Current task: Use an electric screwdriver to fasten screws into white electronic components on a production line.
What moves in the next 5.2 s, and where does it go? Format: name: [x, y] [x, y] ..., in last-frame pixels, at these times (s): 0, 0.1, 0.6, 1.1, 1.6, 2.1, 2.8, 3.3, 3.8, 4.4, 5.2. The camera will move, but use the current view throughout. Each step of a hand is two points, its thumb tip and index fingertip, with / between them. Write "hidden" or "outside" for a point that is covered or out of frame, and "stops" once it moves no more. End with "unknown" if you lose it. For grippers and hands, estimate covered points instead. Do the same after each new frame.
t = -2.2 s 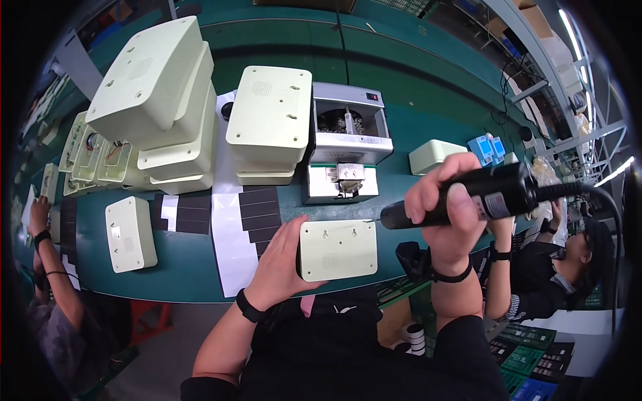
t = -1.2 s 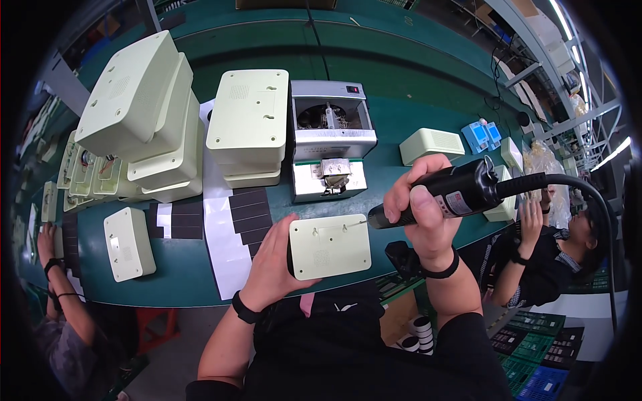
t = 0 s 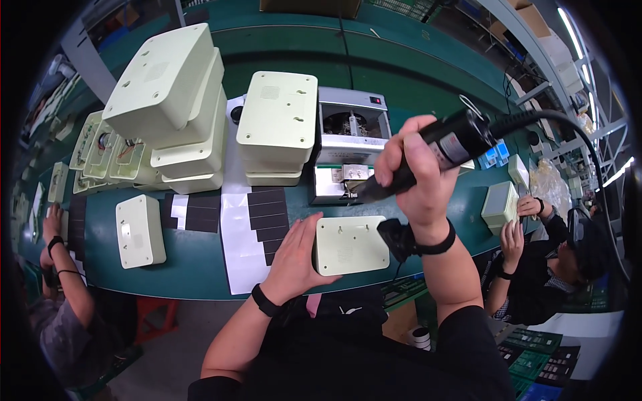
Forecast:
black electric screwdriver: [429, 153] [423, 171] [372, 201] [400, 189] [437, 163] [441, 166] [433, 147] [443, 228] [414, 224] [434, 153] [383, 291]
right hand: [407, 140]/[405, 133] [395, 163]/[392, 151] [331, 205]/[342, 186] [367, 186]/[369, 166] [429, 148]/[420, 140] [435, 145]/[425, 135] [425, 128]/[416, 122] [427, 231]/[421, 202] [385, 227]/[391, 208] [424, 134]/[417, 124] [355, 317]/[365, 268]

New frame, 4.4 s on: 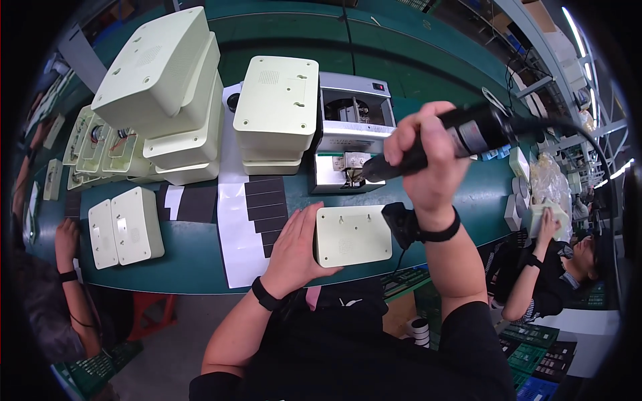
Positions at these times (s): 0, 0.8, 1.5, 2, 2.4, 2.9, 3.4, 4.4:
black electric screwdriver: [441, 141] [390, 285] [448, 190] [471, 218] [483, 257] [456, 250] [450, 242] [514, 257]
white plastic device casing: [353, 236] [353, 233] [353, 234] [351, 230] [350, 230] [350, 229] [350, 230] [363, 227]
left hand: [339, 263]/[321, 204] [339, 261]/[322, 203] [340, 263]/[320, 205] [339, 261]/[318, 201] [335, 260]/[318, 203] [336, 261]/[319, 203] [336, 261]/[319, 204] [336, 248]/[327, 200]
right hand: [432, 120]/[424, 111] [361, 312]/[370, 260] [438, 187]/[428, 157] [475, 210]/[457, 192] [476, 261]/[468, 232] [437, 254]/[438, 231] [424, 243]/[433, 222] [542, 263]/[522, 241]

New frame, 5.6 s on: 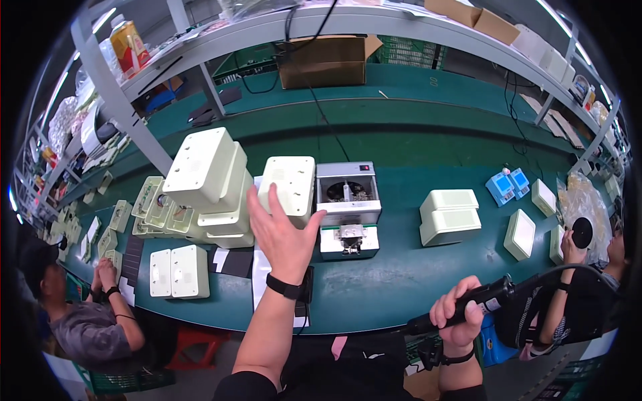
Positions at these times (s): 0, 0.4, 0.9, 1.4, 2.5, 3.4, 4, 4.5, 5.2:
black electric screwdriver: [463, 306] [438, 320] [418, 306] [411, 300] [385, 201] [407, 234] [404, 255] [398, 254] [380, 205]
white plastic device casing: [288, 187] [283, 188] [273, 285] [300, 289] [340, 287] [343, 294] [342, 294] [343, 295] [355, 289]
left hand: [315, 211]/[269, 186] [308, 216]/[271, 192] [285, 321]/[258, 289] [306, 323]/[283, 301] [333, 317]/[309, 262] [333, 319]/[316, 268] [332, 319]/[316, 269] [332, 320]/[316, 269] [345, 315]/[325, 266]
right hand: [472, 306]/[462, 292] [438, 323]/[434, 305] [420, 307]/[423, 286] [397, 294]/[402, 280] [359, 196]/[362, 189] [386, 225]/[387, 218] [383, 254]/[390, 238] [373, 255]/[383, 243] [357, 199]/[362, 191]

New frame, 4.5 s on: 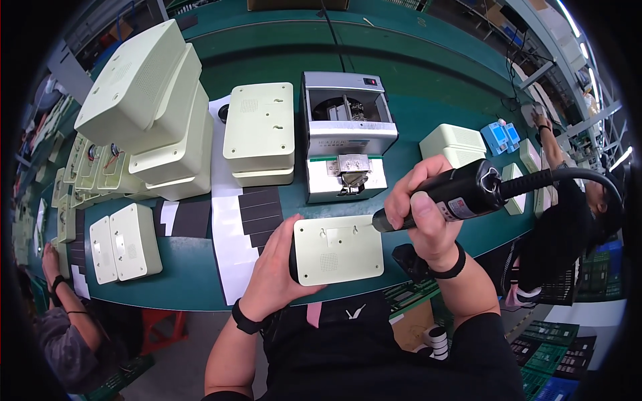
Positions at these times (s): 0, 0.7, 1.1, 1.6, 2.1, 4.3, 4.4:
black electric screwdriver: [441, 197] [436, 122] [402, 171] [363, 180] [366, 162] [435, 151] [435, 168]
white plastic device casing: [338, 250] [353, 240] stops
left hand: [324, 281]/[300, 216] [340, 274]/[312, 211] [339, 273]/[314, 209] [342, 275]/[320, 213] [338, 275]/[316, 213] [341, 270]/[316, 211] [341, 271]/[315, 211]
right hand: [409, 197]/[414, 181] [405, 107]/[402, 99] [344, 179]/[351, 153] [309, 198]/[322, 173] [324, 180]/[328, 156] [414, 137]/[403, 124] [414, 154]/[400, 140]

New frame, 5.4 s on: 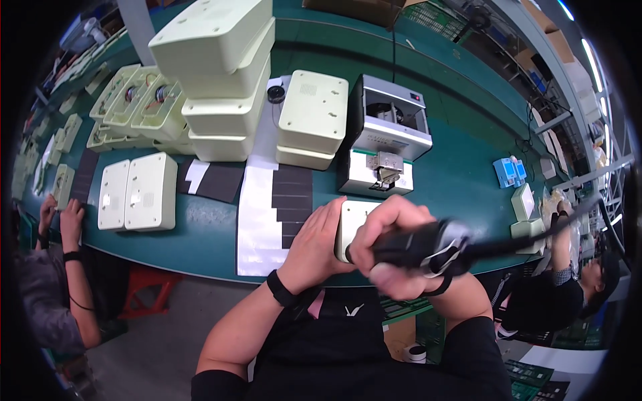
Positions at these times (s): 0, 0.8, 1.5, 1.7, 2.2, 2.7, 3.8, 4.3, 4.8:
black electric screwdriver: [416, 249] [479, 158] [499, 244] [488, 238] [511, 224] [528, 254] [503, 277] [513, 216] [469, 128]
white plastic device casing: [371, 231] [378, 233] [376, 231] [375, 231] [378, 231] [400, 225] [483, 196] stops
white plastic device casing: [209, 34] [209, 34] [209, 34] [209, 34] [209, 34] [209, 34] [206, 30] [369, 249] [364, 238]
left hand: [358, 259]/[348, 200] [359, 261]/[349, 201] [357, 260]/[350, 202] [356, 261]/[350, 201] [360, 263]/[349, 201] [374, 247]/[394, 203] [223, 72]/[156, 33] [340, 282]/[353, 230] [344, 268]/[330, 200]
right hand: [366, 277]/[376, 231] [474, 141]/[462, 135] [490, 240]/[483, 222] [472, 234]/[471, 220] [513, 212]/[497, 199] [541, 243]/[529, 235] [516, 267]/[509, 258] [505, 201]/[504, 189] [448, 106]/[445, 104]

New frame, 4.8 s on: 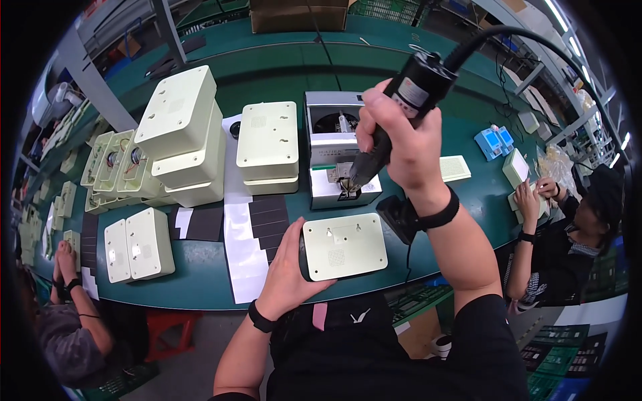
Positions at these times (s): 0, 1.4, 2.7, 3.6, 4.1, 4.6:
black electric screwdriver: [401, 115] [450, 157] [418, 199] [377, 208] [433, 118] [396, 150]
right hand: [369, 101]/[372, 99] [425, 141]/[421, 130] [387, 199]/[390, 175] [361, 202]/[367, 186] [408, 98]/[404, 94] [353, 139]/[355, 133]

